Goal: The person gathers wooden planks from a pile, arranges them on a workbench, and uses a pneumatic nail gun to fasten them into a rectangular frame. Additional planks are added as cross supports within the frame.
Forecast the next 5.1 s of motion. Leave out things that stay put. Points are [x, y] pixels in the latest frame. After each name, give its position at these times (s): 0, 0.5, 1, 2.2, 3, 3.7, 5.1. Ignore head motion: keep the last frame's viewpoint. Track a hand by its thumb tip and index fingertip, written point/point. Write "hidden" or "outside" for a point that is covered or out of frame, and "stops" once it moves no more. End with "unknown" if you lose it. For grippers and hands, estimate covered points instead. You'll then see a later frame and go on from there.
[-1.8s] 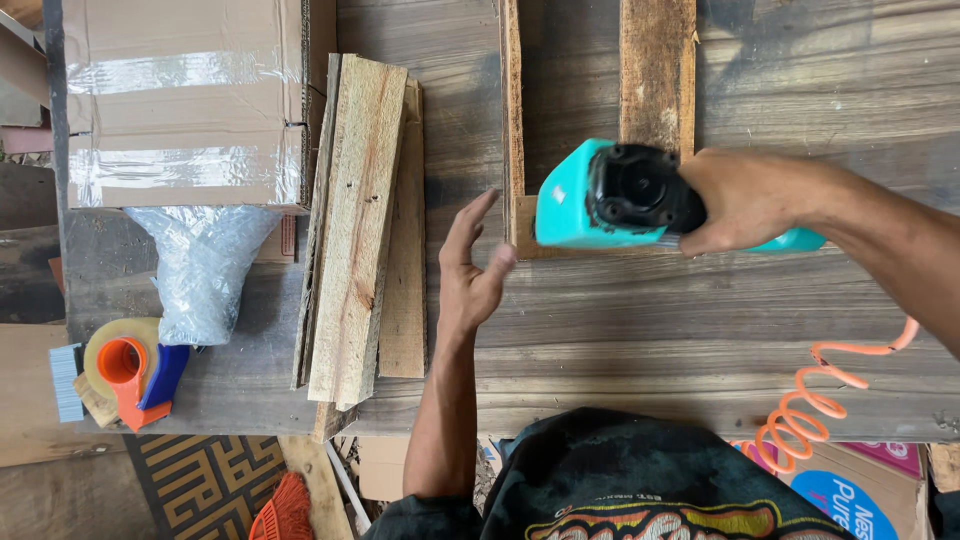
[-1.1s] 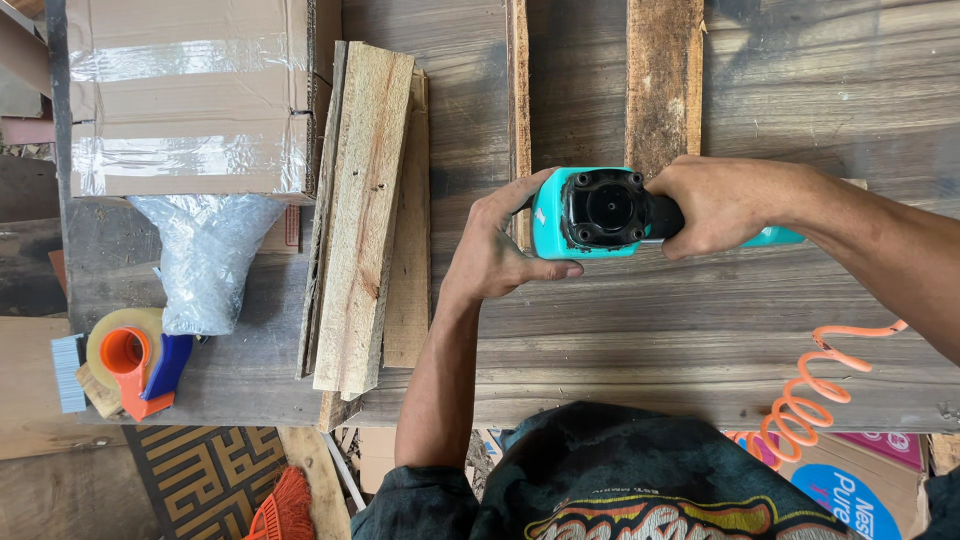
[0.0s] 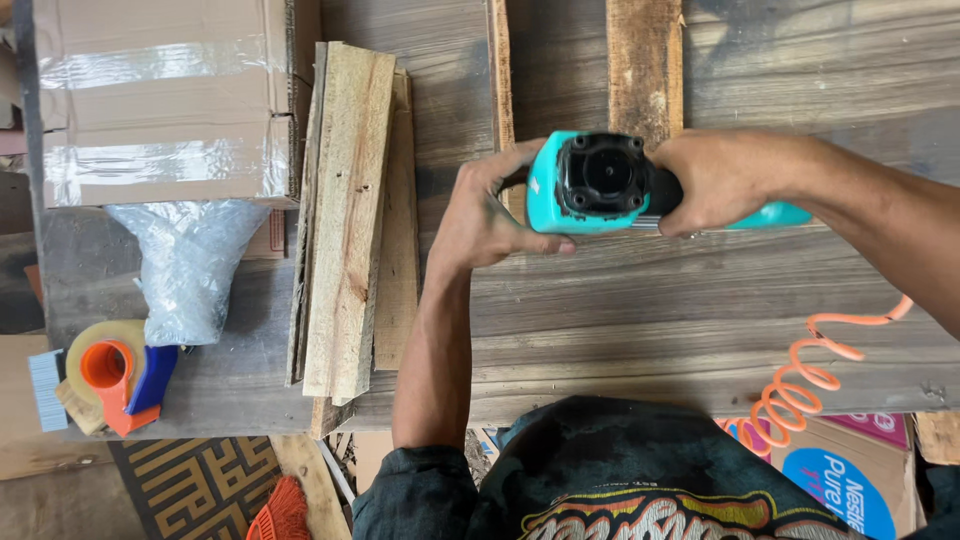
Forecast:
teal pneumatic nail gun: [618, 183] [606, 170] [601, 177] [612, 160] [608, 155] [599, 179] outside
short light wooden plank: [667, 222] [663, 216] [657, 216] [655, 218] [655, 218] [655, 218] [694, 200]
long dark weathered plank: [499, 72] [499, 64] [497, 64] outside stops
left hand: [575, 252]/[558, 143] [561, 236]/[543, 130] [557, 239]/[544, 134] [524, 257]/[514, 178] [523, 261]/[513, 183] [522, 259]/[510, 179] [787, 231]/[812, 164]
right hand: [673, 226]/[681, 207] [658, 216]/[666, 194] [641, 226]/[647, 198] [667, 206]/[674, 184] [663, 198]/[677, 172] [648, 215]/[660, 199] [886, 269]/[934, 231]

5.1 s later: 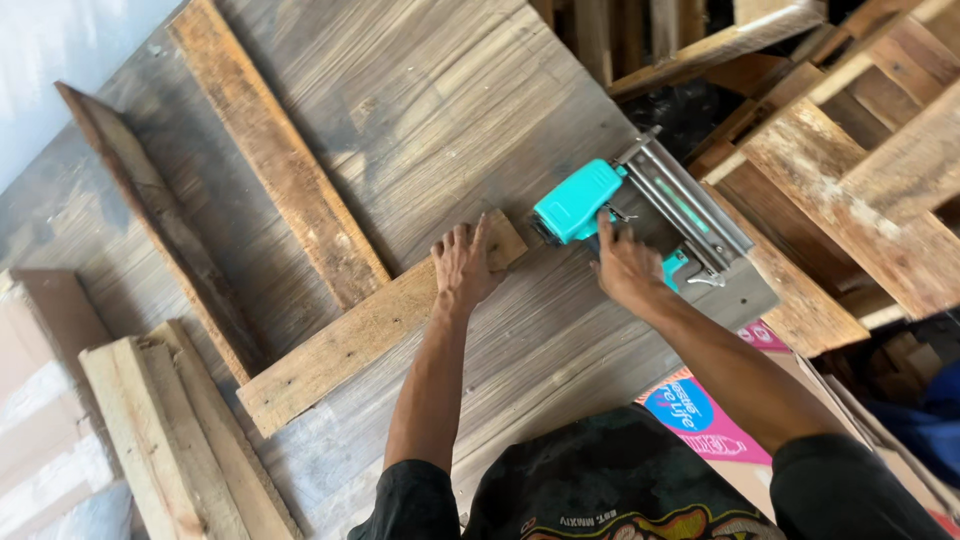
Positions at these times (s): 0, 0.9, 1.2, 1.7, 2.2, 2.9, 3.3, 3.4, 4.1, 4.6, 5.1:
short light wooden plank: [382, 322] [264, 368] [245, 377] [256, 377] [288, 366] [319, 356] stops
long orange-brown plank: [285, 158] [288, 203] [281, 206] [321, 189] [329, 197] [374, 184] [383, 166] stops
left hand: [505, 276]/[484, 219] [385, 340]/[344, 268] [369, 348]/[323, 274] [385, 345]/[349, 271] [421, 326]/[385, 260] [456, 312]/[408, 252] [468, 305]/[421, 247] [471, 304]/[420, 246] [462, 241]/[424, 243] [455, 230]/[440, 247] [444, 234]/[438, 251]
right hand: [591, 265]/[604, 216] [392, 327]/[401, 294] [360, 332]/[374, 309] [439, 274]/[442, 260] [451, 292]/[455, 271] [475, 288]/[478, 269] [478, 273]/[471, 239] [480, 282]/[466, 242] [466, 281]/[458, 255] [470, 280]/[468, 269] [470, 282]/[469, 277]

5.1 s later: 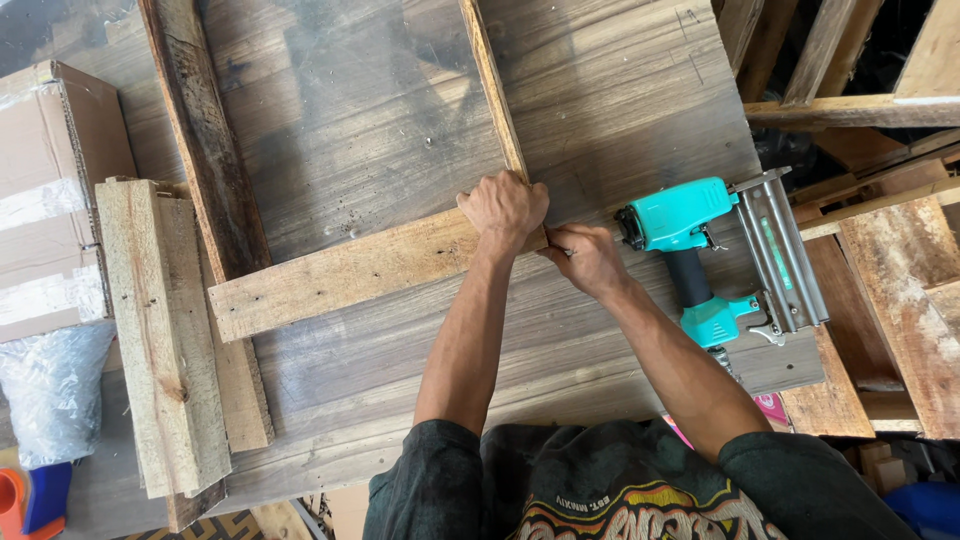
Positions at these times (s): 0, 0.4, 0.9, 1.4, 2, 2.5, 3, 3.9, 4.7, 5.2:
teal pneumatic nail gun: [711, 251] [711, 251] [711, 251] [711, 251] [711, 251] [711, 251] [711, 251] [733, 249] [700, 197] [578, 129]
long orange-brown plank: [495, 93] [496, 94] [496, 81] [496, 89] [495, 88] [496, 92] [503, 105] [486, 61] stops
left hand: [535, 189]/[521, 205] [532, 183]/[516, 191] [523, 173]/[513, 167] [527, 183]/[513, 180] [520, 182]/[508, 161] [501, 183]/[503, 139] [499, 184]/[508, 150] [684, 235]/[653, 187] [511, 187]/[503, 169] [503, 205]/[474, 176]
right hand: [540, 248]/[543, 242] [538, 242]/[541, 232] [528, 242]/[538, 217] [532, 248]/[537, 231] [535, 252]/[542, 235] [535, 251]/[542, 232] [566, 252]/[568, 235] [675, 297]/[723, 237] [741, 265]/[757, 239] [641, 164]/[654, 160]

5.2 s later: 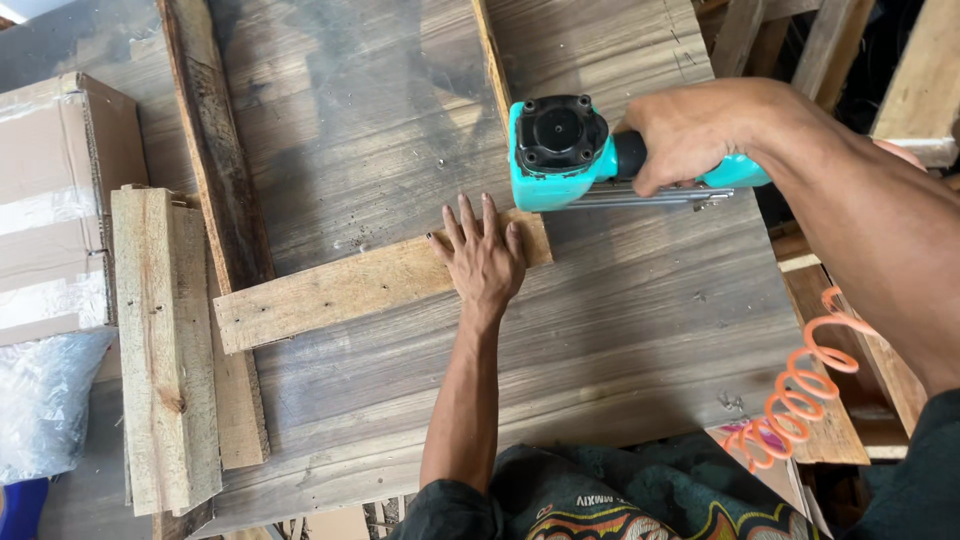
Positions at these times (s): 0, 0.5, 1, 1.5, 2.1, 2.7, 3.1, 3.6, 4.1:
teal pneumatic nail gun: [593, 153] [586, 150] [582, 151] [618, 170] [584, 161] [574, 164] [606, 195] [594, 207] [599, 210]
right hand: [652, 185]/[665, 182] [640, 186]/[651, 176] [646, 179]/[657, 170] [681, 206]/[690, 190] [651, 193]/[642, 189] [644, 192]/[641, 191] [672, 227]/[678, 210] [663, 233]/[657, 215] [670, 238]/[667, 222]

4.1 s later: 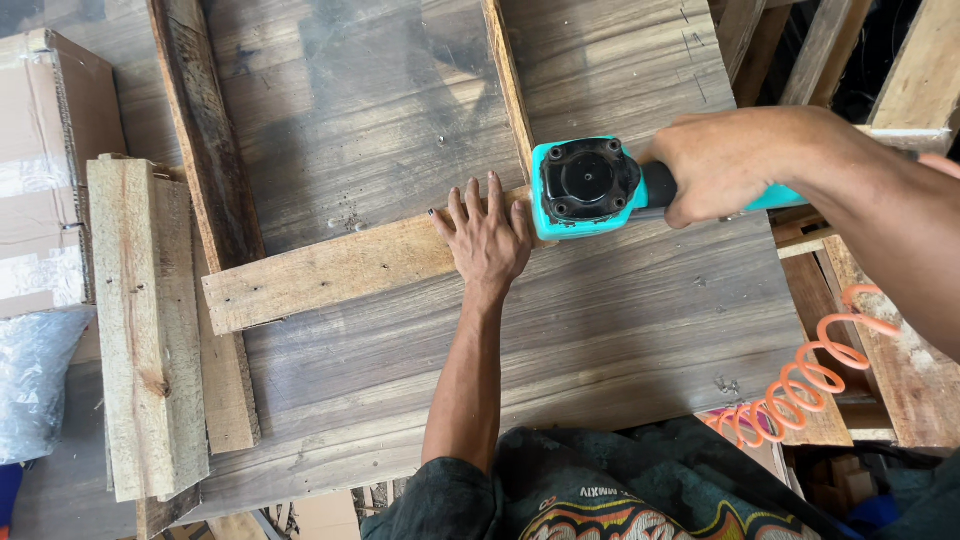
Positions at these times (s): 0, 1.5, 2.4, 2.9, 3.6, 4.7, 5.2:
teal pneumatic nail gun: [612, 186] [645, 173] [667, 231] [698, 234] stops
short light wooden plank: [378, 261] [380, 262] [384, 258] [389, 255] [421, 243] [600, 145] [637, 145]
long dark weathered plank: [202, 120] [202, 120] [202, 120] [122, 152] [135, 167] [300, 141] [331, 206]
long orange-brown plank: [510, 84] [510, 84] [510, 84] [376, 170] [319, 193] hidden [625, 13]
left hand: [519, 205]/[492, 175] [537, 209]/[490, 176] [535, 216]/[491, 176] [418, 271]/[377, 217] [349, 318]/[316, 249] [445, 298]/[431, 237] [501, 323]/[478, 282]
right hand: [684, 217]/[680, 200] [694, 227]/[676, 157] [637, 275]/[647, 215] [465, 277]/[449, 219] [433, 274]/[413, 230] [483, 317]/[484, 255] [552, 345]/[539, 291]

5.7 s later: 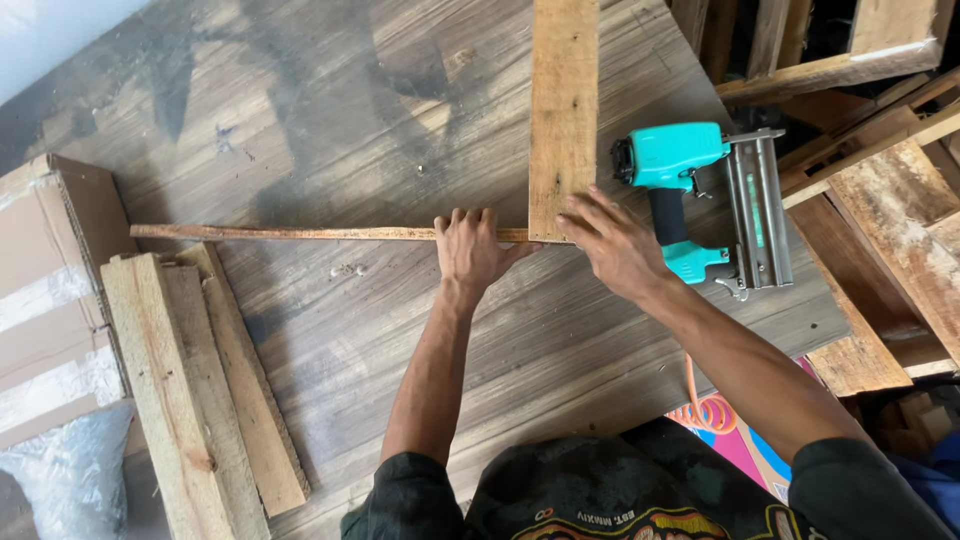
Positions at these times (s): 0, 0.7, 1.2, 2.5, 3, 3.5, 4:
short light wooden plank: [564, 83] [565, 30] outside hidden hidden hidden hidden
long dark weathered plank: [345, 233] [400, 178] [522, 137] [596, 142] [571, 165] [465, 172] [465, 190]
long orange-brown plank: hidden hidden outside [287, 150] [265, 170] [181, 246] [201, 308]
left hand: [535, 254]/[493, 228] [390, 189]/[359, 185] [508, 148]/[499, 138] [578, 302]/[550, 265] [320, 297]/[260, 291] [281, 383]/[272, 392] [221, 387]/[187, 387]
right hand: [575, 238]/[558, 222] [602, 144]/[598, 102] [527, 158]/[560, 134] [570, 267]/[612, 211] [573, 279]/[594, 214] [527, 236]/[520, 178] [376, 291]/[398, 301]

